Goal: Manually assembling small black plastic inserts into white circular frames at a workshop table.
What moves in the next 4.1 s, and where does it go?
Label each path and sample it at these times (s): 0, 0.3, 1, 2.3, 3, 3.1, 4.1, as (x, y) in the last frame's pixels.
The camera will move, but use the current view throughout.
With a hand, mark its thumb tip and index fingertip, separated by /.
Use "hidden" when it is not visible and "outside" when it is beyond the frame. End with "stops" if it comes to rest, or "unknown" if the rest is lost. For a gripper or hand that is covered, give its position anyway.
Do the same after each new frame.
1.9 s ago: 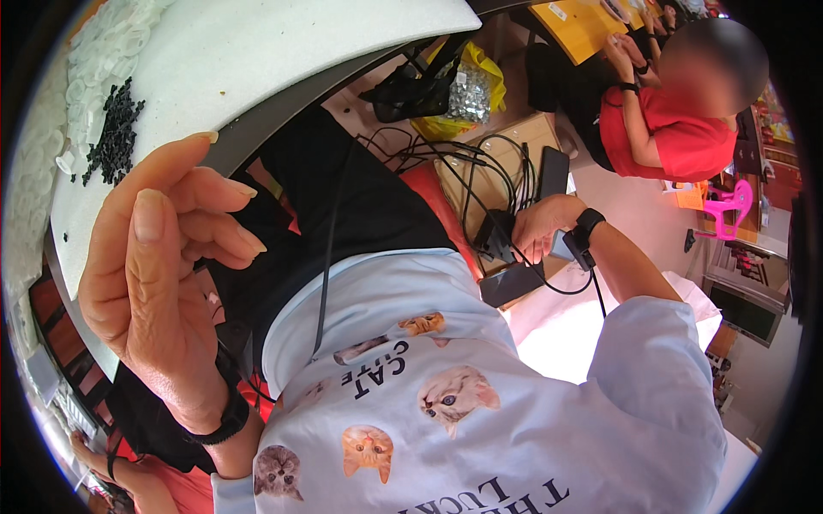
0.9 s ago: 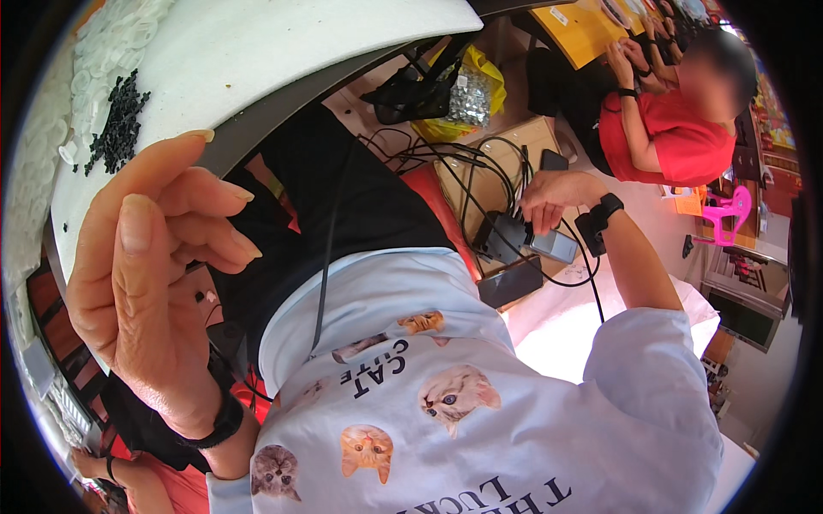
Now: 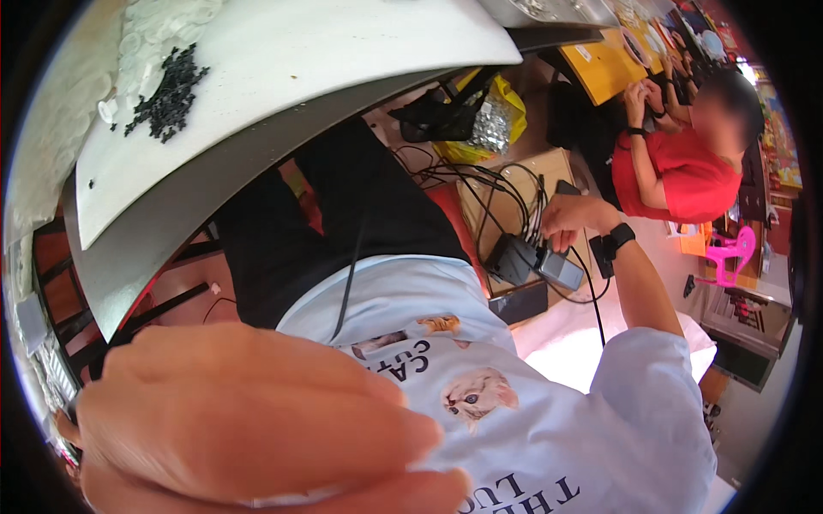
left hand: outside/(372, 470) (342, 499)/(322, 354) unknown
right hand: (546, 230)/(551, 239) (560, 232)/(563, 237) (549, 202)/(553, 211) (548, 178)/(540, 178) (524, 184)/(524, 186) (522, 187)/(523, 188) unknown

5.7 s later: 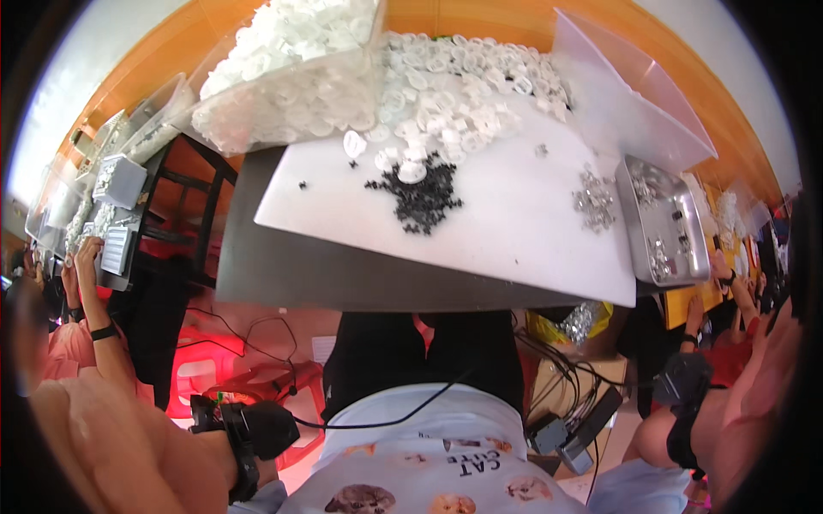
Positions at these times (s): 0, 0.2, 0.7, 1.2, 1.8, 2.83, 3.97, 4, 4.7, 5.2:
white circular plastic frame: hidden hidden hidden hidden (491, 194) (484, 193) (495, 249) (495, 248) (489, 247) (487, 248)
right hand: (759, 415)/(761, 405) (741, 395)/(752, 369) (769, 284)/(773, 248) (481, 107)/(493, 93) (524, 160)/(512, 127) (502, 191)/(511, 199) (536, 222)/(531, 234) (543, 215)/(537, 225) (560, 148)/(548, 149) (552, 158)/(544, 157)

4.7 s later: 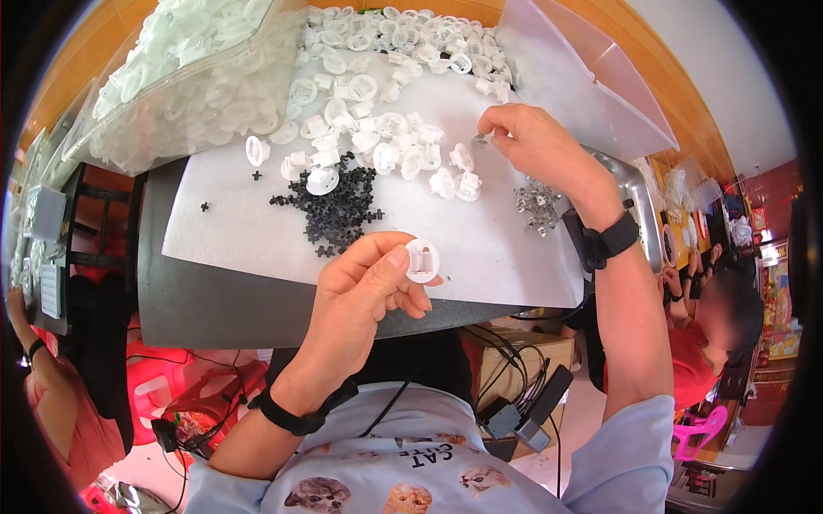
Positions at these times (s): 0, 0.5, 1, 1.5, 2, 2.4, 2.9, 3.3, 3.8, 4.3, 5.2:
small silver metal clip: (481, 137) hidden hidden hidden (496, 203) (492, 205) (492, 226) (493, 231) (489, 221) (478, 225) (416, 273)
right hand: (506, 133)/(491, 133) (496, 144)/(486, 141) (511, 152)/(505, 153) (518, 197)/(507, 196) (517, 197)/(508, 195) (508, 205)/(505, 203) (514, 218)/(503, 209) (512, 228)/(514, 228) (501, 226)/(512, 228) (496, 227)/(497, 228) (442, 278)/(449, 275)

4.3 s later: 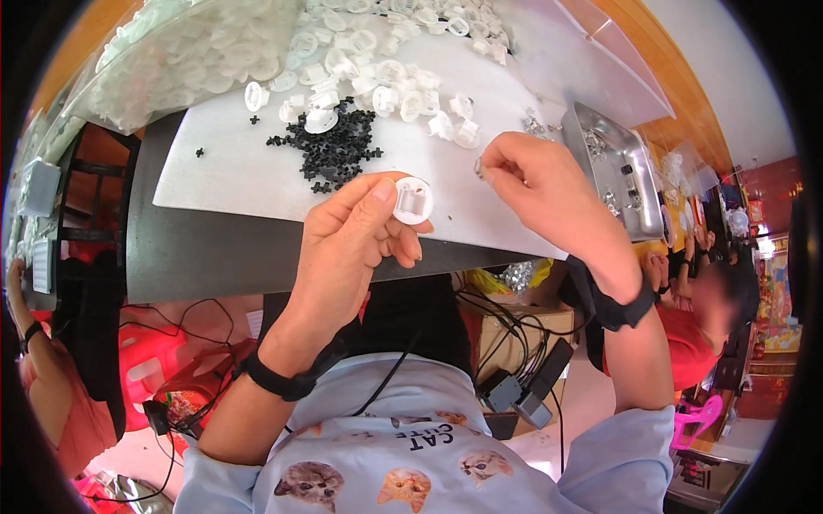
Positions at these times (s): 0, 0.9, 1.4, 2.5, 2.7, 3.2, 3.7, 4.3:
small silver metal clip: (478, 168) (416, 207) (415, 205) (414, 201) (415, 199) (421, 202) (415, 203) (408, 203)
left hand: (380, 181)/(415, 182) (392, 185)/(423, 193) (392, 182)/(423, 192) (389, 185)/(420, 186) (388, 186)/(416, 185) (399, 194)/(416, 186) (402, 207)/(412, 181) (388, 196)/(409, 180)
right hand: (496, 169)/(497, 173) (443, 211)/(450, 210) (443, 217)/(439, 201) (452, 228)/(433, 204) (458, 231)/(432, 203) (455, 226)/(441, 206) (427, 214)/(432, 209) (432, 220)/(435, 212)

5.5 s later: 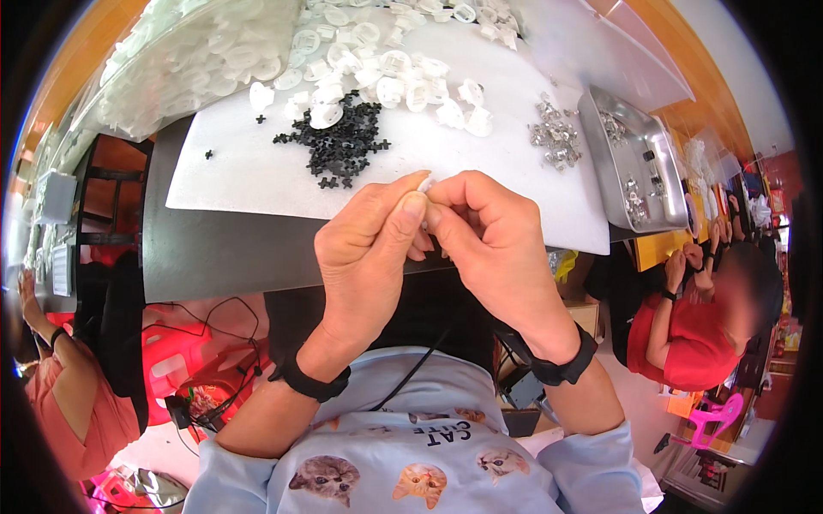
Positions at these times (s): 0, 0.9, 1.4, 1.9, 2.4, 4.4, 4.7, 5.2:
white circular plastic frame: (426, 190) (433, 223) (428, 208) (415, 189) stops
small silver metal clip: hidden hidden (428, 208) (415, 191) (403, 189) stops
small black cross-shaped insert: hidden (387, 146) (397, 139) (447, 148) (454, 168) (452, 170) hidden hidden
left hand: (414, 201)/(424, 174) (409, 219)/(440, 209) (401, 200)/(435, 192) (385, 191)/(416, 175) (366, 180)/(406, 175) (373, 177)/(412, 172) stops
right hand: (430, 208)/(431, 214) (421, 135)/(413, 138) (416, 136)/(420, 140) (458, 138)/(454, 152) (477, 163)/(473, 163) (455, 158)/(464, 174) (459, 169)/(468, 175) (462, 157)/(464, 161)

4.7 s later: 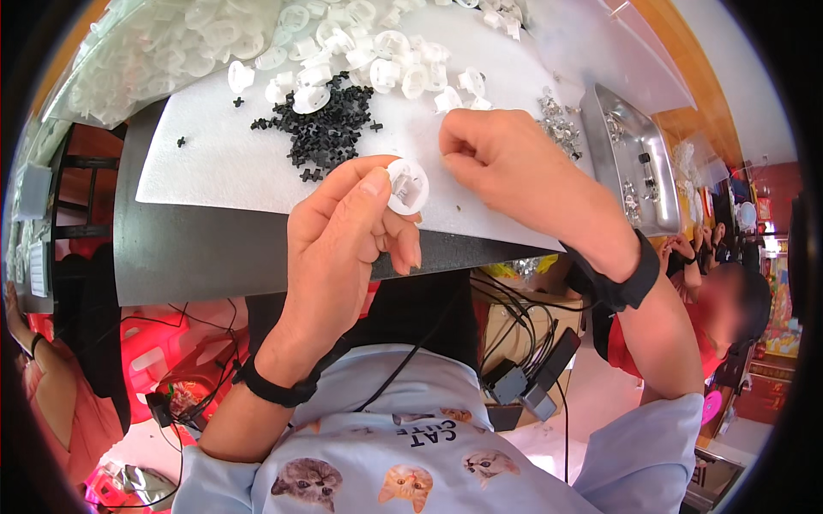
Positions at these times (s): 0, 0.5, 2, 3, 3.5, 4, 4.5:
white circular plastic frame: (406, 186) (405, 183) (399, 191) (398, 190) (394, 192) (411, 194) (422, 211)
small silver metal clip: (405, 188) (404, 184) (398, 192) (396, 191) (405, 195) (413, 199) (424, 217)
small black cross-shaped insert: hidden hidden (396, 173) (390, 173) (397, 179) (404, 185) (416, 204)
left hand: (369, 171)/(409, 166) (363, 168)/(407, 162) (355, 150)/(395, 218) (356, 151)/(397, 212) (359, 153)/(403, 207) (377, 171)/(422, 182) (402, 207)/(435, 189)
right hand: (456, 163)/(465, 170) (459, 151)/(461, 154) (415, 170)/(419, 173) (405, 173)/(409, 171) (394, 175)/(401, 172) (428, 189)/(443, 202) (437, 201)/(451, 218)

